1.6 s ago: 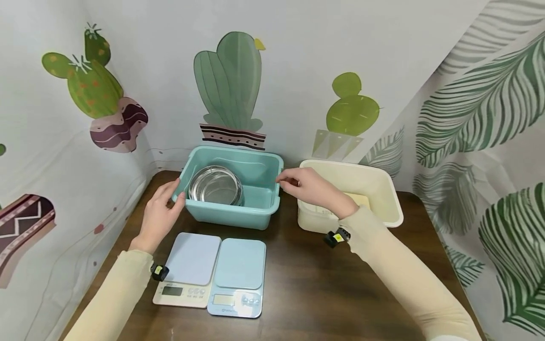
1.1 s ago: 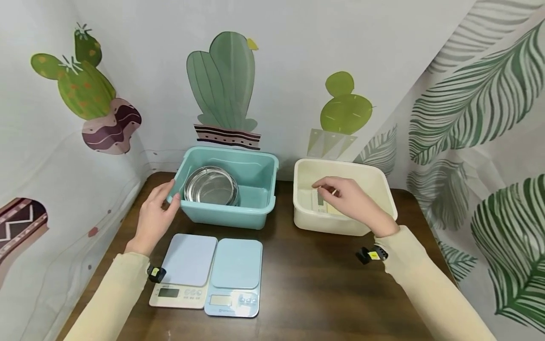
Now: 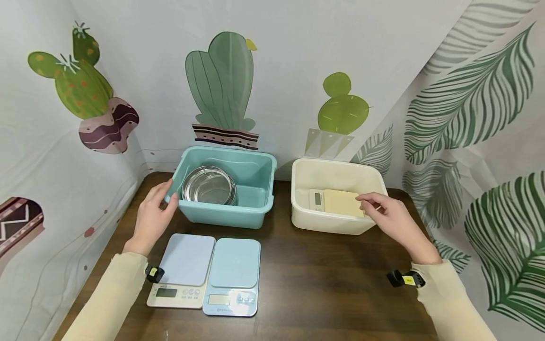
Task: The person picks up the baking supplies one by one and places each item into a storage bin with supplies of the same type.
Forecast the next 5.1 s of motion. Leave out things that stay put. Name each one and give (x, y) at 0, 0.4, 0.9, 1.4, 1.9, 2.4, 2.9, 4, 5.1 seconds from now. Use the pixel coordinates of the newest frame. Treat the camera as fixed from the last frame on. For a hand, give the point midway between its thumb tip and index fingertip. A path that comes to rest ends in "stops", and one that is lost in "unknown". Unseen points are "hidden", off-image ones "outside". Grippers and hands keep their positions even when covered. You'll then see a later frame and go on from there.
left hand: (173, 187) (173, 187) (173, 187) (173, 187) (165, 186) (161, 222) (163, 249) (166, 270) (159, 265)
right hand: (362, 203) (373, 206) (384, 206) (396, 201) stops

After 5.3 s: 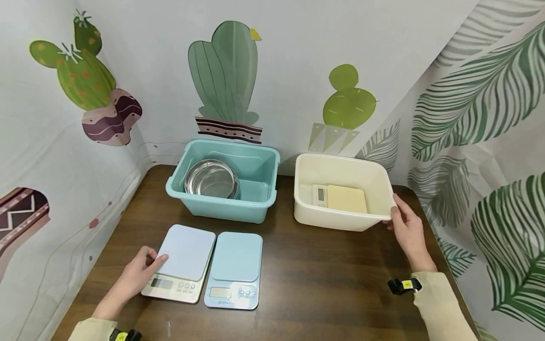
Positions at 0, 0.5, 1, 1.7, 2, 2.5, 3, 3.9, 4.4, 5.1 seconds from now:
white kitchen scale with lavender platform: (181, 262) (181, 262) (180, 260) (180, 257) (179, 256) (181, 256) (184, 254) (174, 254) (192, 258) (237, 221)
left hand: (161, 258) (162, 255) (159, 259) (157, 256) (155, 260) (152, 264) (154, 267) (138, 249) (156, 241) (203, 197)

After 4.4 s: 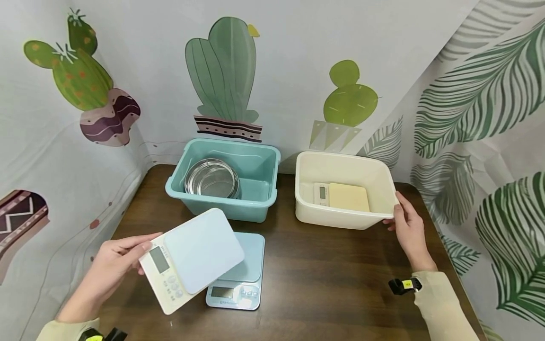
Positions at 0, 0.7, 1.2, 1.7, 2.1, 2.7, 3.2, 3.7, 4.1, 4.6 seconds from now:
white kitchen scale with lavender platform: (192, 260) (237, 222) (279, 187) (310, 175) (328, 170) (348, 176) (353, 184) (352, 188) (351, 192) (350, 194)
left hand: (156, 242) (203, 198) (246, 163) (283, 152) (307, 147) (336, 152) (342, 161) (339, 166) (333, 171) (328, 176)

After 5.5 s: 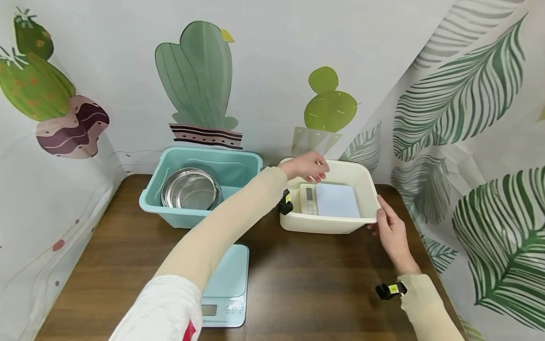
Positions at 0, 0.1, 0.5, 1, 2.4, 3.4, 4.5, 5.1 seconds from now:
light blue kitchen scale: (223, 285) (223, 285) (223, 285) (223, 285) (223, 285) (213, 289) (216, 286) (219, 284)
left hand: (329, 172) (329, 171) (327, 178) (313, 206) (227, 259) (209, 256) (210, 254) (214, 251)

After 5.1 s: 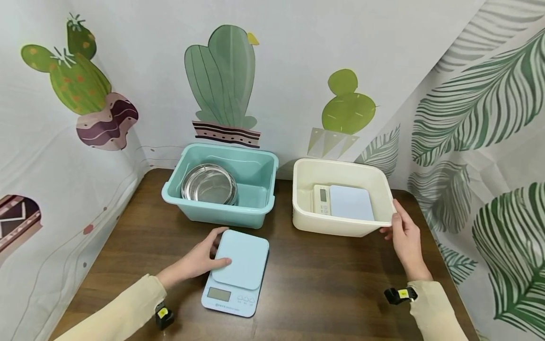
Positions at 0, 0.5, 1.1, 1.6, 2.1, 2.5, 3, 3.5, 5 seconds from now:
light blue kitchen scale: (237, 272) (237, 277) (239, 277) (239, 278) (244, 279) (246, 280) (248, 278) (251, 279) (287, 202)
left hand: (229, 244) (232, 250) (229, 254) (226, 259) (228, 265) (228, 269) (227, 272) (233, 263) (265, 186)

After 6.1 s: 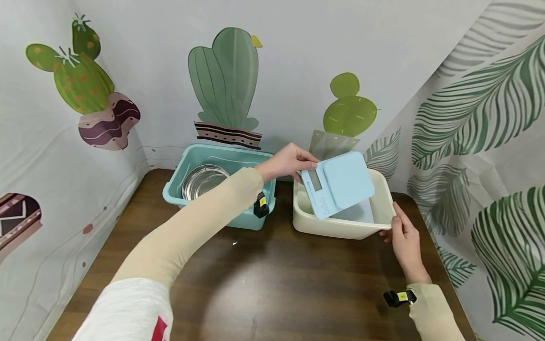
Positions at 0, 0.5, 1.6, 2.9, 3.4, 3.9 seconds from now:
light blue kitchen scale: (337, 185) (347, 187) (351, 197) (348, 203) stops
left hand: (319, 166) (333, 168) (341, 174) (338, 172) (333, 179) (323, 191)

